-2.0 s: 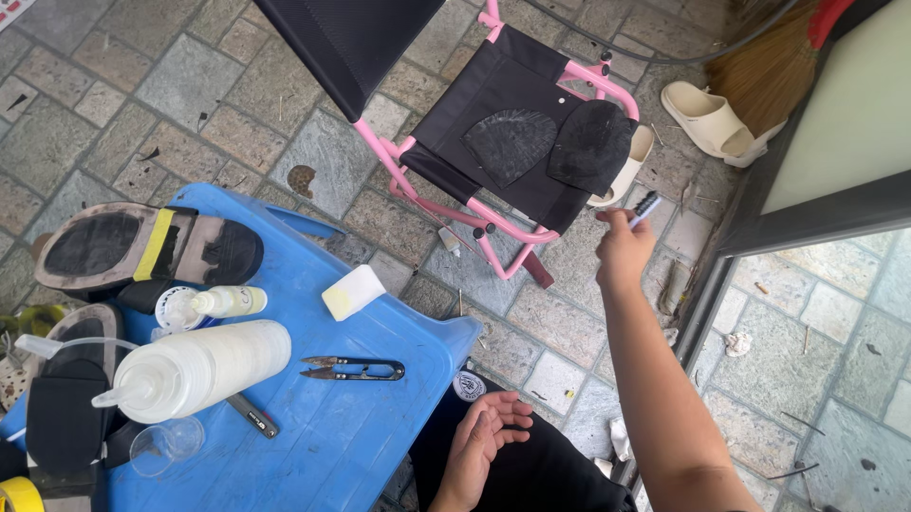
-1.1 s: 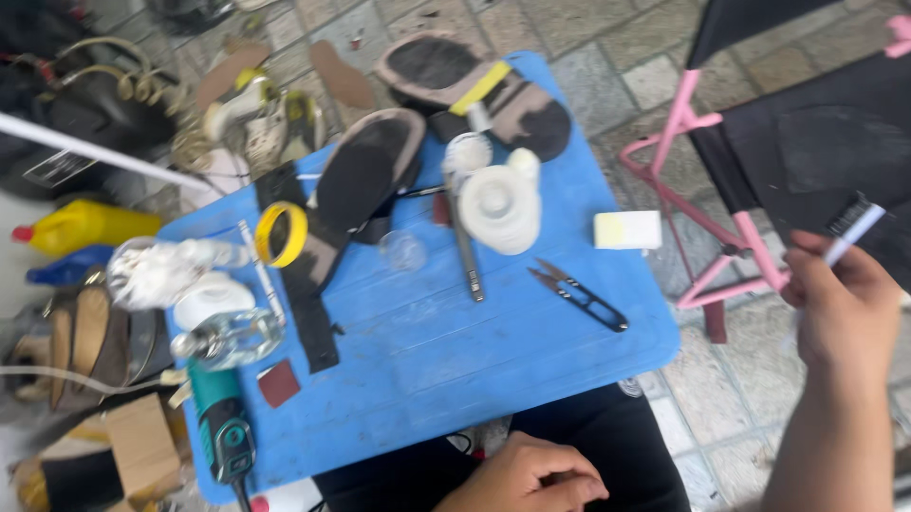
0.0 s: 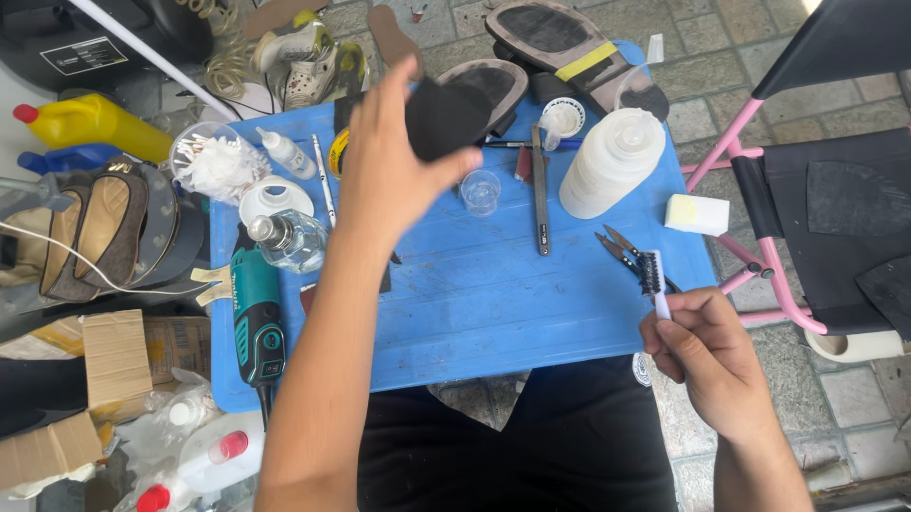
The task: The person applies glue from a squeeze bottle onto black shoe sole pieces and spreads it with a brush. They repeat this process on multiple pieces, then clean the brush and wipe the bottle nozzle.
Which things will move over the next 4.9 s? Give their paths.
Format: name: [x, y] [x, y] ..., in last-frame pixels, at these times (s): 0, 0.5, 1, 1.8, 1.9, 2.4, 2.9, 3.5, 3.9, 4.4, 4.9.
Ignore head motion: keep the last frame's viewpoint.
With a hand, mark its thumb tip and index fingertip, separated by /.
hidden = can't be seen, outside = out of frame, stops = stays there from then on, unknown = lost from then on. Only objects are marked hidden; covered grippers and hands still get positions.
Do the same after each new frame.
small white brush with black bristles: [659, 296] [648, 272] [593, 250] [598, 313] [583, 308] [572, 311] [526, 303] [527, 303] [529, 304] [520, 309] [516, 305]
large white squeeze bottle: [612, 162] [612, 162] [612, 162] [562, 258] [550, 259] [538, 257] [504, 250] [507, 252] [504, 254] stops
black rubber sole piece: [444, 119] [470, 324] [479, 334] [466, 342] [469, 343] [453, 346] stops
left hand: [475, 164]/[406, 61] [506, 386]/[436, 292] [495, 386]/[452, 299] [501, 384]/[445, 310] [499, 384]/[447, 347] [490, 381]/[430, 358] [434, 309]/[408, 290] [423, 308]/[402, 289] stops
right hand: [670, 326]/[666, 313] [680, 216]/[646, 256] [688, 205]/[570, 165] [533, 314]/[546, 254] [517, 308]/[529, 249] [506, 314]/[528, 243] [468, 310]/[487, 234] [472, 303]/[492, 243] [471, 310]/[495, 228] [463, 308]/[483, 249] [463, 300]/[481, 246]

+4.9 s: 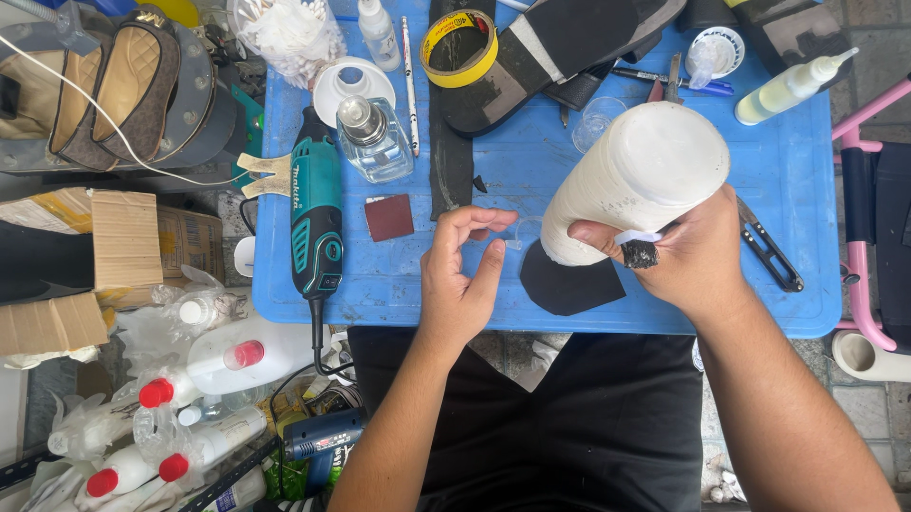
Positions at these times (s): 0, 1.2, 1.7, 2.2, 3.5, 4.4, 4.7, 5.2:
small white brush with black bristles: [638, 247] [699, 312] [646, 264] [766, 229] [710, 199] [743, 248] [641, 257] [598, 284]
large white squeeze bottle: [633, 182] [694, 246] [643, 206] [725, 206] [783, 99] [791, 100] stops
left hand: [502, 240]/[493, 213] [499, 238]/[489, 214] [492, 238]/[481, 216] [500, 276]/[484, 245] [574, 322]/[538, 249] [564, 333]/[532, 250] [580, 329]/[540, 250] [587, 328]/[541, 252]
right hand: [573, 233]/[605, 173] [623, 286]/[663, 228] [582, 244]/[621, 198] [742, 193]/[706, 200] [845, 91]/[717, 92] [726, 245]/[718, 238] [657, 288]/[667, 263] [623, 309]/[623, 296]

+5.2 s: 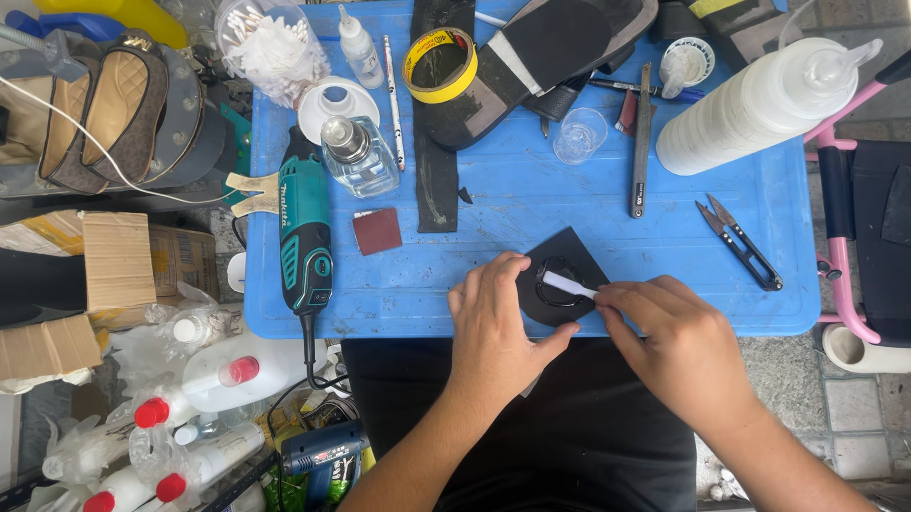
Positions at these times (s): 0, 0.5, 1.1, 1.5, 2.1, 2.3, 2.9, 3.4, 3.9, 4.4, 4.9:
small white brush with black bristles: [581, 289] [591, 261] [587, 263] [608, 245] [592, 277] [599, 296] [619, 287] [630, 276] [646, 287] [653, 273] [626, 299]
black rubber sole piece: [559, 279] [559, 280] [561, 280] [567, 280] [569, 284] [573, 283] [578, 287] [582, 291] [598, 299] [602, 304] [606, 303]
left hand: [574, 331]/[526, 259] [573, 329]/[527, 249] [575, 330]/[525, 246] [579, 329]/[524, 246] [579, 333]/[528, 249] [582, 332]/[530, 247] [560, 337]/[536, 239] [581, 340]/[529, 250] [586, 367]/[550, 235] [557, 364]/[596, 226] [600, 367]/[556, 229]
right hand: [606, 312]/[605, 299] [610, 281]/[611, 270] [605, 280]/[605, 269] [629, 266]/[627, 257] [619, 302]/[618, 289] [627, 310]/[628, 301] [647, 308]/[645, 293] [649, 299]/[654, 287] [667, 310]/[671, 302] [672, 295]/[675, 292] [649, 325]/[654, 315]

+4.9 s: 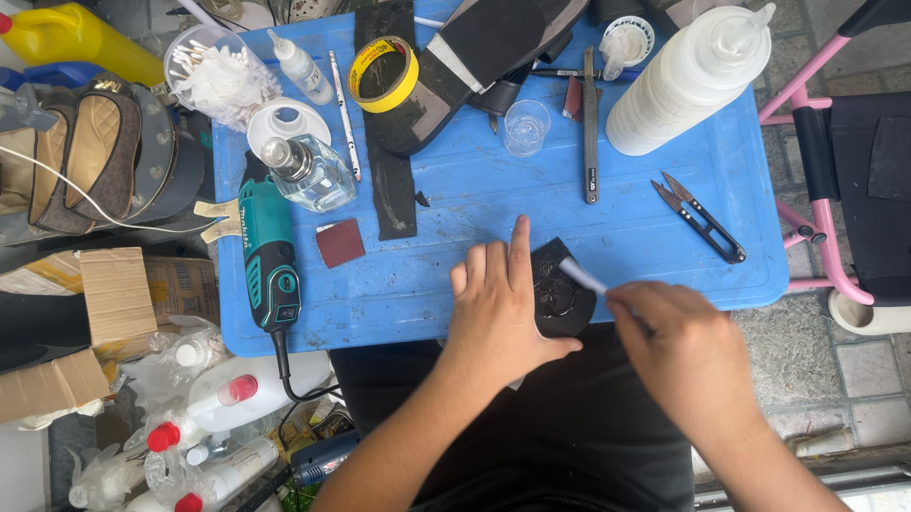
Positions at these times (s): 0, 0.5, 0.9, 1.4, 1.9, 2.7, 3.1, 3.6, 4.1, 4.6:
small white brush with black bristles: [592, 283] [592, 292] [591, 295] [617, 268] [608, 240] [598, 297] [594, 285] [602, 285] [618, 282] [588, 316]
left hand: [577, 353]/[518, 219] [617, 328]/[494, 232] [541, 344]/[575, 217] [571, 335]/[519, 231] [580, 334]/[509, 249] [562, 383]/[522, 235] [551, 346]/[563, 209] [576, 332]/[511, 228] [585, 334]/[511, 238] [530, 358]/[574, 223]
right hand: [617, 306]/[620, 296] [617, 317]/[621, 309] [614, 318]/[619, 307] [640, 296]/[640, 286] [632, 264]/[634, 258] [625, 327]/[626, 310] [622, 310]/[625, 299] [633, 315]/[636, 305] [649, 309]/[649, 300] [616, 345]/[616, 328]

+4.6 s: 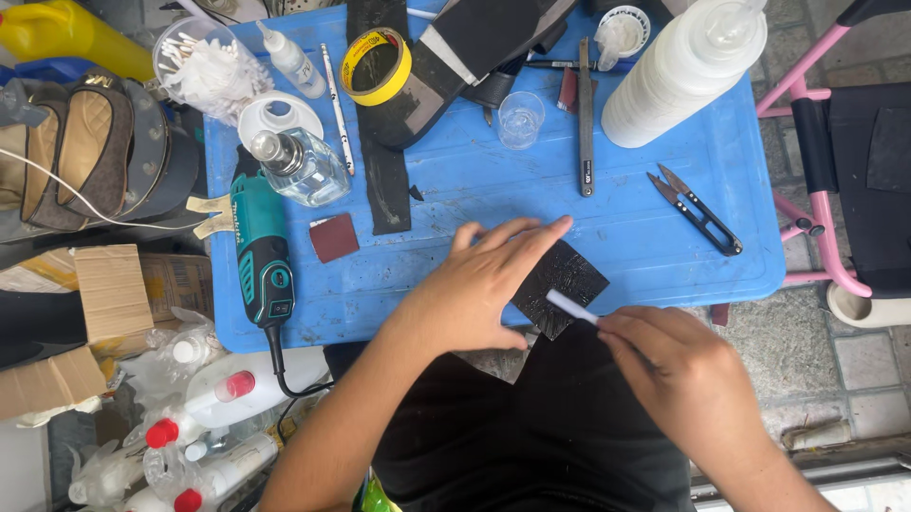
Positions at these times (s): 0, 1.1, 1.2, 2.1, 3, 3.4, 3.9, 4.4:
small white brush with black bristles: [581, 311] [594, 275] [564, 302] [583, 239] [599, 294] [594, 282] [636, 259] [572, 316]
left hand: [524, 355]/[565, 219] [577, 331]/[510, 226] [586, 325]/[503, 233] [582, 335]/[492, 240] [521, 347]/[568, 212] [550, 359]/[557, 213] [611, 358]/[495, 237] [509, 348]/[581, 227]
right hand: [609, 340]/[609, 323] [622, 302]/[622, 289] [593, 330]/[592, 313] [606, 257]/[609, 249] [626, 318]/[634, 304] [622, 309]/[623, 300] [657, 278]/[661, 270] [607, 346]/[601, 327]

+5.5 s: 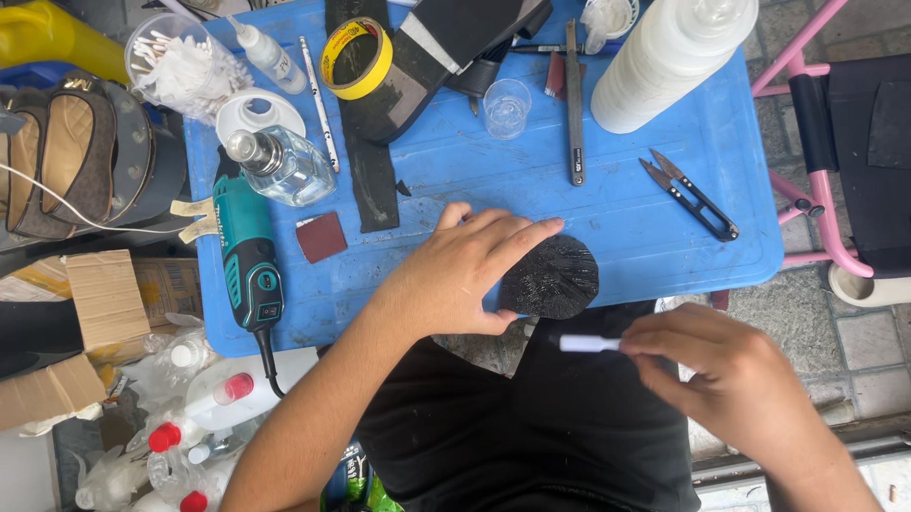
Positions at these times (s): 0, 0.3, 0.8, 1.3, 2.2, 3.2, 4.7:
small white brush with black bristles: [601, 344] [593, 309] [629, 254] [632, 222] [783, 333] [906, 243] [630, 228]
black rubber sole piece: [549, 277] [552, 277] [562, 282] [566, 282] [670, 302] [850, 214] hidden
black rubber sole piece: [464, 23] [464, 23] [464, 23] [464, 23] [464, 23] [464, 23] outside
left hand: [512, 326]/[560, 222] [517, 330]/[556, 223] [563, 338]/[518, 247] [568, 337]/[518, 250] [694, 400]/[620, 272] [446, 324]/[444, 301] [478, 42]/outside
right hand: [638, 364]/[628, 344] [630, 331]/[626, 316] [657, 280]/[656, 267] [658, 250]/[657, 238] [745, 338]/[723, 325] [867, 238]/[853, 246] [644, 238]/[628, 225]

